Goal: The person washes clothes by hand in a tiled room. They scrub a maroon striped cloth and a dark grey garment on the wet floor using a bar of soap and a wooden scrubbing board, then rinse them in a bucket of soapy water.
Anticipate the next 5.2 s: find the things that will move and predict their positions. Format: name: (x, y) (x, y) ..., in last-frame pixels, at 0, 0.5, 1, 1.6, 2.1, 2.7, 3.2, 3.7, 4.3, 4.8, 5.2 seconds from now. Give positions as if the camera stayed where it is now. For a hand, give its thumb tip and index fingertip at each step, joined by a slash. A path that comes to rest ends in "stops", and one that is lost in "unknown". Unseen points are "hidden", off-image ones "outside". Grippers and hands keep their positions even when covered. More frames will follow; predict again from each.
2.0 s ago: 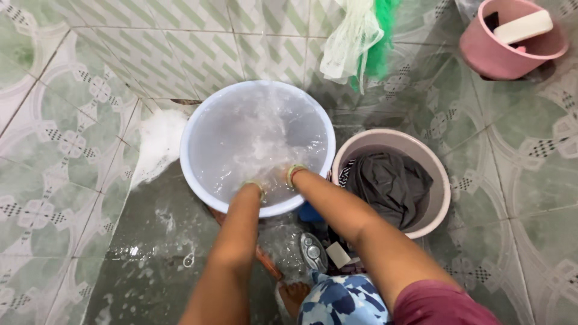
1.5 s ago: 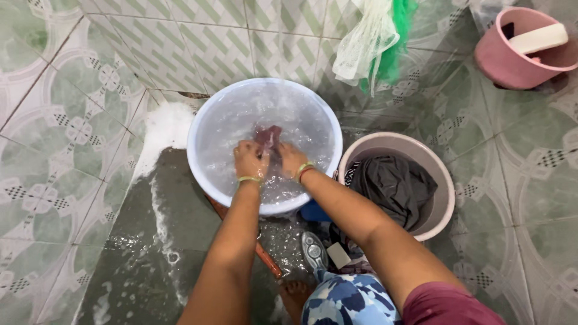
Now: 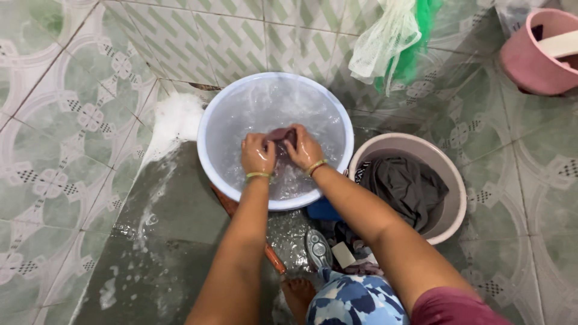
maroon striped cloth: (280, 141) (284, 177) (150, 255) outside outside outside outside outside outside outside outside
left hand: (273, 145)/(266, 136) (278, 168)/(281, 162) outside/(2, 324) outside outside outside outside outside outside outside outside
right hand: (290, 142)/(291, 127) (286, 186)/(278, 168) (251, 192)/(245, 184) outside (163, 313)/outside outside outside outside outside outside outside

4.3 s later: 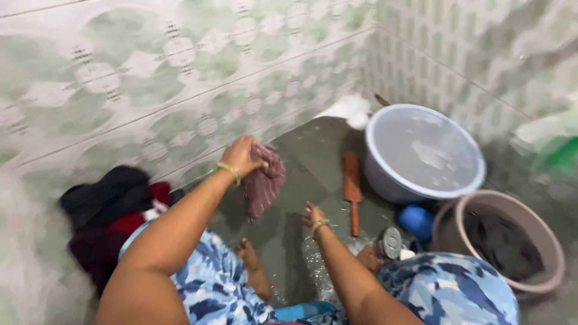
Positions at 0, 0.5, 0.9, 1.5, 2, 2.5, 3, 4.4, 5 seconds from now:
maroon striped cloth: (263, 179) (144, 152) (129, 188) hidden hidden hidden hidden (196, 215) (196, 215)
dark grey trousers: (501, 246) (501, 246) (501, 246) (501, 246) (531, 241) (540, 238) (545, 141) (326, 155) (335, 204)
left hand: (265, 162)/(254, 143) (136, 137)/(104, 129) (152, 157)/(124, 156) (288, 162)/(281, 140) (315, 161)/(315, 138) (312, 162)/(311, 141) (325, 158)/(326, 130) (331, 130)/(317, 99) (318, 186)/(334, 148)
right hand: (305, 195)/(299, 198) (316, 206)/(325, 205) (314, 215)/(326, 205) (452, 167)/(457, 159) (495, 236)/(551, 232) (540, 232)/(553, 230) (564, 121)/outside (344, 174)/(340, 168) (360, 151)/(358, 153)

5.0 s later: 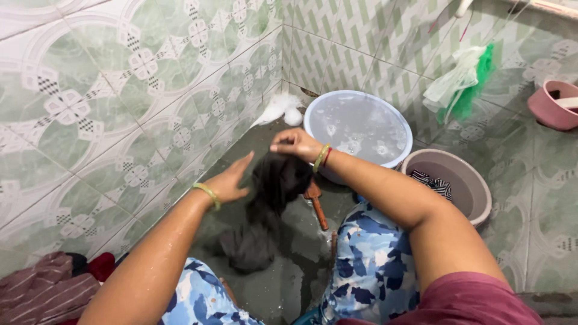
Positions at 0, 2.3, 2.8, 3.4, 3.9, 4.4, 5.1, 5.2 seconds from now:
dark grey trousers: (266, 208) (217, 102) (254, 159) (234, 158) (246, 186) (246, 188) (247, 197) (247, 197)
grey scrub brush with pink and white bristles: (358, 209) (358, 209) (358, 209) (358, 209) (358, 209) (361, 216) (337, 205) (337, 205)
left hand: (248, 196)/(251, 154) (74, 43)/(46, 34) (116, 42)/(102, 45) (168, 214)/(163, 210) (258, 231)/(249, 221) (269, 252)/(266, 225) (274, 265)/(276, 238) (274, 264)/(277, 239)
right hand: (274, 149)/(274, 151) (345, 37)/(348, 32) (337, 57)/(347, 55) (336, 165)/(308, 152) (333, 188)/(341, 184) (370, 215)/(376, 219) (302, 165)/(300, 163) (307, 153)/(306, 150)

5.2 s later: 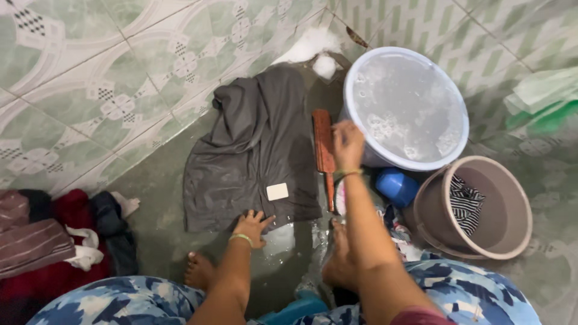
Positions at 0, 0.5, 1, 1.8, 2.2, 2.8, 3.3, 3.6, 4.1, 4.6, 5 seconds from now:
white soap bar: (277, 191) (277, 191) (283, 117) (256, 183) (238, 191) (252, 174) (283, 186) (266, 131) (232, 127) (204, 137) (200, 120)
left hand: (264, 244)/(273, 216) (263, 256)/(282, 230) (263, 256)/(282, 228) (266, 255)/(283, 229) (266, 254)/(283, 228) (265, 254)/(283, 229) (270, 251)/(285, 226) (268, 252)/(285, 225) (266, 255)/(282, 229) stops
right hand: (339, 136)/(339, 132) (363, 133)/(370, 127) (286, 135)/(287, 134) (265, 205)/(255, 192) (243, 202)/(239, 194) (259, 196)/(253, 179) (292, 202)/(287, 196) (266, 156)/(268, 151) (238, 159)/(237, 156) (206, 170)/(207, 165) (195, 156)/(190, 150)

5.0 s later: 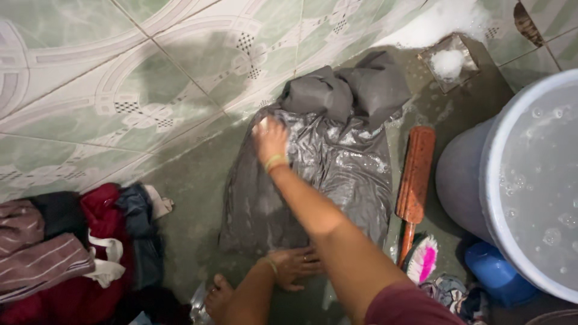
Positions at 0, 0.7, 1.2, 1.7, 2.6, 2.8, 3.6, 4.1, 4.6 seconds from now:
dark grey trousers: (312, 162) (312, 162) (316, 161) (313, 181) (303, 191) (303, 186) (306, 179) (305, 179) (307, 188)
white soap bar: (263, 125) (263, 224) (369, 118) (297, 203) (312, 147) (275, 218) (273, 186) (267, 204) (347, 143)
left hand: (301, 289)/(327, 269) (301, 289)/(326, 268) (320, 226)/(341, 201) (304, 253)/(312, 239) (294, 267)/(296, 259) (300, 266)/(303, 253) stops
right hand: (248, 149)/(244, 140) (272, 224)/(261, 219) (378, 103)/(373, 100) (306, 200)/(302, 190) (313, 168)/(314, 164) (278, 210)/(280, 203) (279, 182)/(279, 172) (273, 185)/(271, 173) (385, 102)/(378, 92)

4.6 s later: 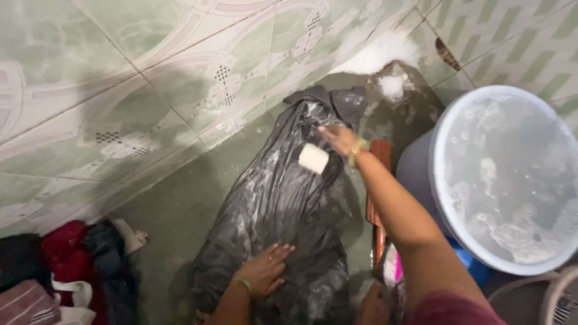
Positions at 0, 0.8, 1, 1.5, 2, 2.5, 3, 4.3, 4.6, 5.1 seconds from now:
dark grey trousers: (280, 203) (285, 207) (284, 203) (283, 199) (278, 200) (280, 200) (292, 213) (285, 222) (288, 213) (291, 213)
white soap bar: (313, 158) (316, 195) (337, 142) (310, 141) (262, 158) (312, 105) (293, 180) (323, 146) (278, 223) (281, 224)
left hand: (282, 282)/(278, 267) (285, 282)/(284, 264) (281, 284)/(280, 268) (280, 280)/(281, 259) (282, 283)/(285, 260) (289, 258)/(278, 229) (290, 239)/(291, 227) (280, 264)/(275, 256) stops
right hand: (343, 118)/(336, 110) (307, 198)/(297, 189) (321, 150)/(320, 149) (305, 153)/(308, 147) (262, 177)/(260, 168) (312, 110)/(311, 103) (292, 192)/(293, 187) (323, 154)/(327, 146) (283, 221)/(286, 188) (288, 216)/(289, 183)

